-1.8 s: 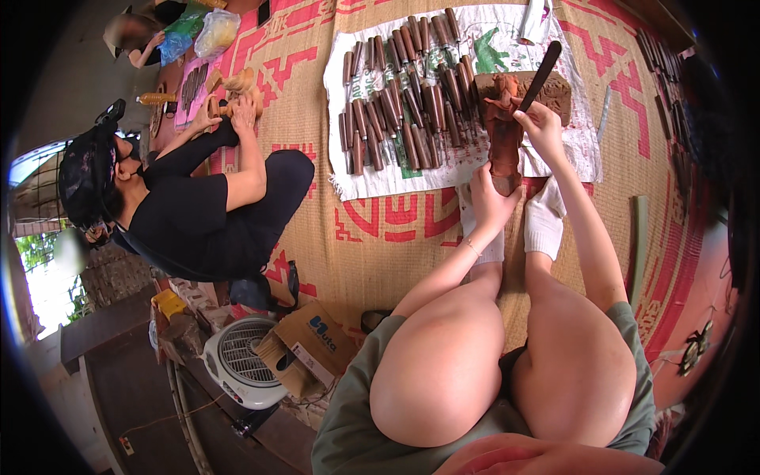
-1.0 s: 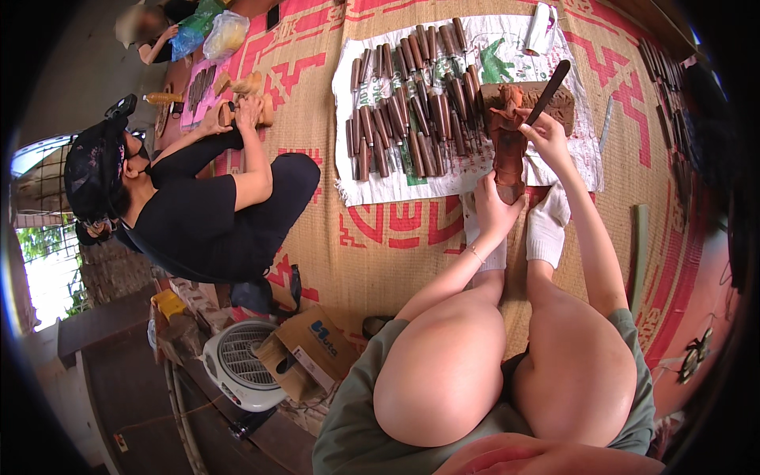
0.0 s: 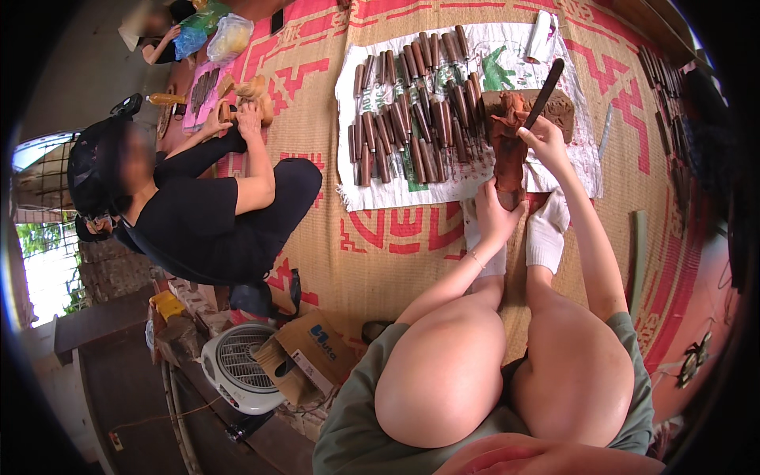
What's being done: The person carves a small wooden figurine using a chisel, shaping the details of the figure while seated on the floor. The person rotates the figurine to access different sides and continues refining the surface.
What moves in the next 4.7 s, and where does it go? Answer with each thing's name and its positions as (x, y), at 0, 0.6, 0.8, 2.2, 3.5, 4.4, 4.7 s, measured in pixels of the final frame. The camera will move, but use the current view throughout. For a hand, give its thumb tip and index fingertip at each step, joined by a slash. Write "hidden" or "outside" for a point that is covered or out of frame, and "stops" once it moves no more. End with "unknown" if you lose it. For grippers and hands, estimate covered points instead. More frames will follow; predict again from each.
long dark-handled chisel: (541, 97) (533, 101) (537, 92) (531, 105) (546, 105) (534, 94) (560, 107)

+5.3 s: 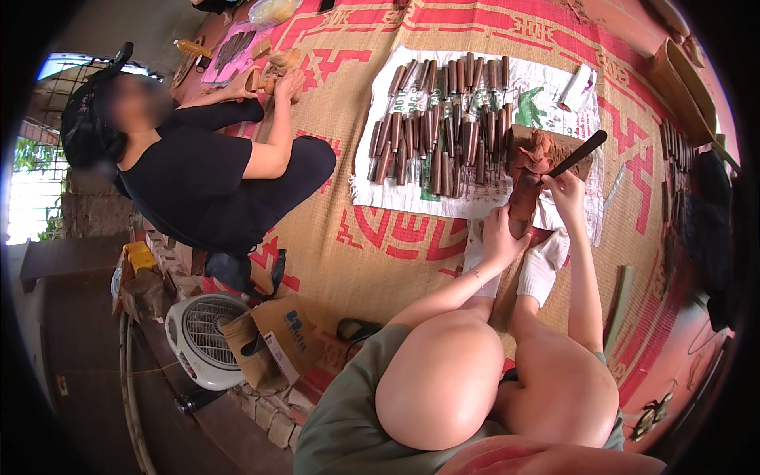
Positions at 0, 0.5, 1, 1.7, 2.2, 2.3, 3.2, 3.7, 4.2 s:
long dark-handled chisel: (572, 159) (559, 145) (547, 135) (552, 135) (555, 140) (553, 135) (559, 128) (561, 136) (566, 143)
right hand: (543, 176)/(547, 174) (537, 174)/(546, 172) (532, 169)/(536, 163) (534, 167)/(535, 157) (535, 169)/(539, 167) (534, 165)/(538, 161) (534, 160)/(536, 148) (542, 161)/(545, 150) (541, 165)/(544, 155)

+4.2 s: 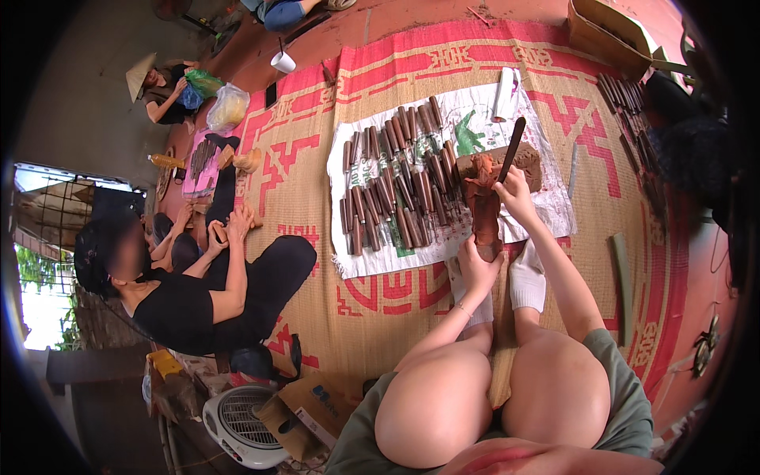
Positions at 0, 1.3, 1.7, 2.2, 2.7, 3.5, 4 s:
long dark-handled chisel: (509, 153) (504, 154) (503, 149) (495, 153) (490, 155) (488, 151) (503, 152)

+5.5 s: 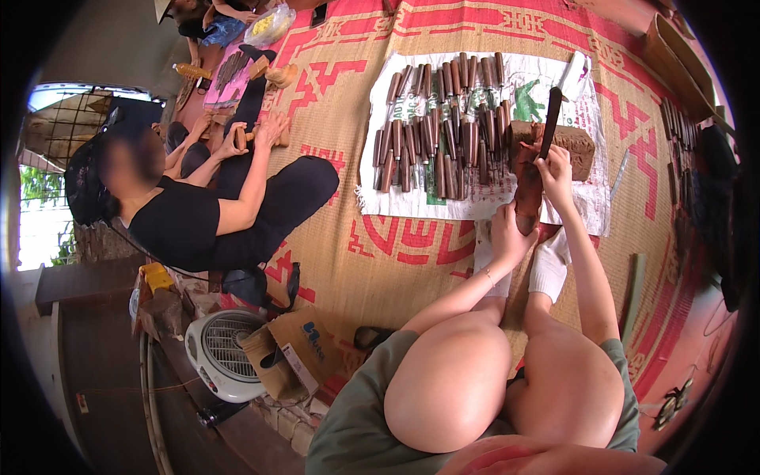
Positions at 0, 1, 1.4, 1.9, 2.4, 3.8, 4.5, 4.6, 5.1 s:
long dark-handled chisel: (549, 127) (549, 120) (550, 121) (558, 122) (558, 127) (558, 127) (557, 124) (554, 125) (567, 128)

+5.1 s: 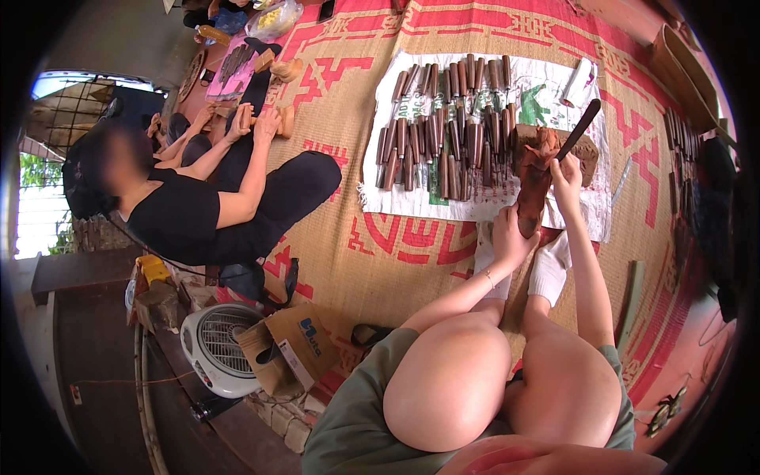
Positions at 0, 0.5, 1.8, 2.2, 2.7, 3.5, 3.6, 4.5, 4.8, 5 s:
long dark-handled chisel: (575, 134) (574, 135) (603, 187) (604, 205) (585, 240) (589, 262) (591, 266) (573, 267) stops
left hand: (536, 232)/(517, 203) (537, 232)/(517, 203) (536, 233)/(516, 204) (526, 230)/(506, 200) (514, 237)/(489, 200) (528, 211)/(532, 191) (527, 215)/(537, 194) (529, 204)/(523, 187) (534, 202)/(530, 187) (538, 202)/(533, 186)
right hand: (550, 161)/(550, 157) (551, 161)/(550, 157) (572, 187)/(571, 186) (573, 203)/(580, 200) (552, 224)/(562, 229) (567, 233)/(574, 241) (569, 234)/(576, 241) (553, 239)/(560, 241) stops

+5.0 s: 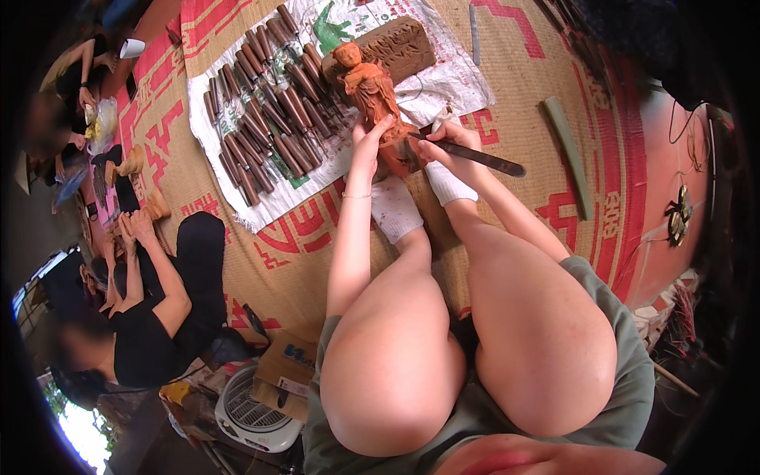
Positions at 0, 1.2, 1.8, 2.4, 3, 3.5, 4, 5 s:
long dark-handled chisel: (468, 153) (433, 144) (442, 140) (437, 129) (432, 129) (444, 129) (431, 135) (440, 135)
left hand: (389, 116)/(378, 103) (423, 149)/(373, 114) (422, 150)/(376, 114) (421, 148)/(374, 114) (420, 149)/(372, 115) (422, 149)/(373, 114) (422, 148)/(373, 113) (425, 140)/(391, 119)
right hand: (422, 144)/(432, 143) (402, 129)/(409, 123) (409, 132)/(413, 125) (398, 118)/(402, 112) (396, 117)/(402, 110) (402, 117)/(406, 110) (397, 115)/(402, 112) (413, 128)/(418, 128)

